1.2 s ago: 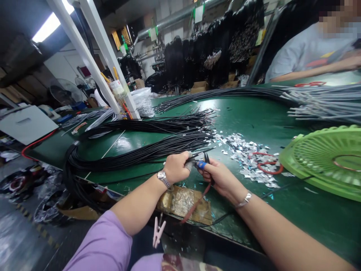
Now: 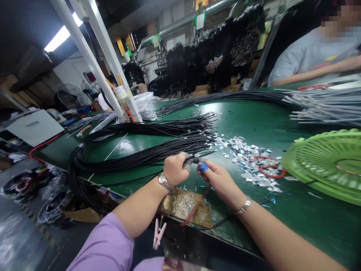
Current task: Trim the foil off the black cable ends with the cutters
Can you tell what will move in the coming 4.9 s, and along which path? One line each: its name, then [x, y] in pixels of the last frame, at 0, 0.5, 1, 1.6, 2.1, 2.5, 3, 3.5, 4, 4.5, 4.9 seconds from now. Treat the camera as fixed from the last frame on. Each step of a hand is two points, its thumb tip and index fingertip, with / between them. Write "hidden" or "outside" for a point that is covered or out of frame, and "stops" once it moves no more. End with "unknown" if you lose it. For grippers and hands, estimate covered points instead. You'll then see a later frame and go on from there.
small cutters with red strap: [200, 163] [200, 162] [211, 162] [217, 160] [214, 163] [214, 163] [222, 159] [202, 167] [213, 162] [203, 162] [202, 164]
black cable with foil ends: [188, 159] [187, 158] [186, 154] [187, 156] [189, 159] [190, 165] [187, 157] [181, 152] [188, 158] [177, 152] [181, 153]
left hand: [188, 162]/[189, 158] [191, 160]/[189, 162] [199, 159]/[190, 165] [200, 164]/[193, 167] [201, 167]/[192, 169] [193, 167]/[191, 168] [199, 162]/[191, 166] [192, 154]/[187, 156] [194, 163]/[191, 162] [192, 152]/[184, 157] [195, 156]/[187, 160]
right hand: [197, 161]/[199, 172] [195, 163]/[201, 174] [196, 163]/[198, 160] [202, 162]/[204, 160] [197, 166]/[201, 159] [197, 169]/[203, 167] [204, 160]/[207, 157] [193, 171]/[197, 173] [197, 160]/[203, 165] [199, 165]/[197, 163] [199, 165]/[197, 165]

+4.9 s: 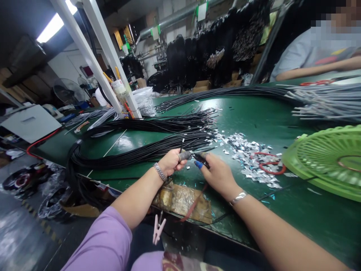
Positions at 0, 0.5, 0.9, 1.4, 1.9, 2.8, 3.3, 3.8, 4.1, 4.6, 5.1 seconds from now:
small cutters with red strap: [202, 160] [206, 159] [210, 159] [208, 158] [206, 161] [204, 162] [203, 163] [204, 162] [204, 162] [207, 158] [211, 159]
black cable with foil ends: [181, 150] [181, 149] [190, 154] [184, 153] [192, 164] [185, 154] [190, 160] [185, 154] [185, 154] [186, 152] [189, 154]
left hand: [195, 153]/[187, 156] [195, 151]/[186, 157] [200, 161]/[192, 165] [195, 158]/[189, 162] [198, 168]/[192, 170] [192, 158]/[188, 162] [188, 163]/[188, 162] [197, 158]/[188, 163] [200, 158]/[188, 163] [199, 157]/[188, 162] [200, 161]/[193, 165]
right hand: [199, 161]/[197, 162] [199, 160]/[201, 163] [197, 159]/[202, 162] [199, 156]/[204, 164] [202, 164]/[202, 167] [203, 165]/[201, 163] [205, 166]/[202, 164] [204, 164]/[197, 160] [203, 164]/[198, 163] [202, 158]/[202, 164] [198, 161]/[200, 162]

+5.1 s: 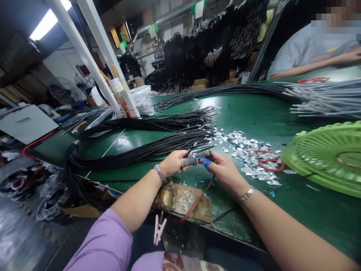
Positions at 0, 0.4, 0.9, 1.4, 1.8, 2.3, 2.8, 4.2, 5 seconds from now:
small cutters with red strap: [211, 157] [210, 158] [215, 154] [213, 158] [206, 157] [202, 160] [198, 162] [197, 162] [208, 160]
left hand: [200, 160]/[193, 163] [202, 166]/[193, 168] [196, 158]/[190, 162] [194, 162]/[189, 164] [196, 152]/[186, 157] [199, 157]/[189, 160] [193, 162]/[189, 160] [197, 163]/[189, 160] [198, 164]/[192, 162]
right hand: [198, 160]/[200, 160] [199, 164]/[200, 162] [198, 155]/[205, 158] [194, 159]/[202, 160] [201, 158]/[200, 161] [197, 160]/[199, 164] [198, 165]/[199, 168] [200, 164]/[197, 167] [196, 161]/[192, 159]

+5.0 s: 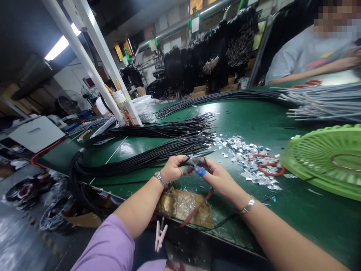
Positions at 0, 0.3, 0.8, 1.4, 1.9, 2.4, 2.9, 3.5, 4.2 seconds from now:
small cutters with red strap: [206, 165] [203, 167] [203, 169] [209, 162] [206, 164] [205, 166] [204, 166] [197, 175] [202, 165]
black cable with foil ends: [186, 160] [186, 162] [187, 160] [187, 160] [187, 161] [183, 160] [183, 160] [177, 164] [177, 155]
left hand: [197, 169]/[192, 168] [198, 172]/[194, 170] [199, 171]/[193, 170] [198, 170]/[195, 169] [199, 174]/[196, 172] [192, 173]/[191, 171] [190, 173]/[189, 170] [177, 172]/[180, 173] [191, 162]/[186, 162]
right hand: [195, 166]/[191, 164] [196, 169]/[199, 174] [194, 170]/[199, 172] [197, 161]/[198, 169] [193, 163]/[196, 169] [191, 167]/[194, 171] [191, 167]/[193, 171] [189, 175]/[189, 179] [192, 165]/[191, 165]

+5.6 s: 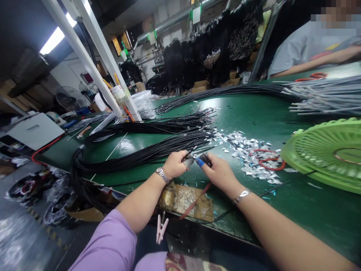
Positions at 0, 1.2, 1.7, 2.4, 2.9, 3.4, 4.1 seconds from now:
small cutters with red strap: [206, 160] [205, 158] [204, 162] [204, 162] [209, 159] [218, 154] [216, 156]
right hand: [195, 159]/[204, 165] [201, 160]/[201, 166] [202, 164]/[204, 167] [198, 167]/[203, 169] [196, 163]/[200, 166] [202, 152]/[208, 157] [200, 155]/[207, 161]

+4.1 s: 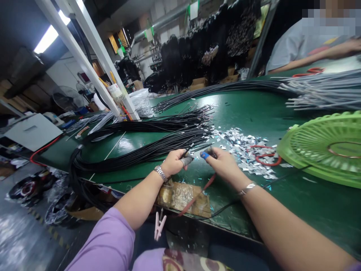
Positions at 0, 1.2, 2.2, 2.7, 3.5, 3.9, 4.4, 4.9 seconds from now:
small cutters with red strap: [213, 153] [201, 159] [205, 157] [208, 154] [199, 158] [197, 159] [197, 159] [201, 161]
black cable with foil ends: [186, 153] [186, 155] [190, 160] [186, 151] [181, 150] [183, 150] [182, 150] [186, 152]
left hand: [193, 159]/[190, 162] [189, 161]/[187, 163] [201, 167]/[193, 168] [197, 157]/[189, 160] [189, 154]/[186, 156] [191, 156]/[188, 158] [190, 155]/[187, 157] [195, 161]/[190, 162]
right hand: [198, 153]/[204, 158] [199, 163]/[198, 162] [193, 157]/[199, 158] [193, 154]/[193, 154] [197, 160]/[196, 160] [198, 162]/[196, 162] [197, 163]/[196, 162] [193, 161]/[195, 162]

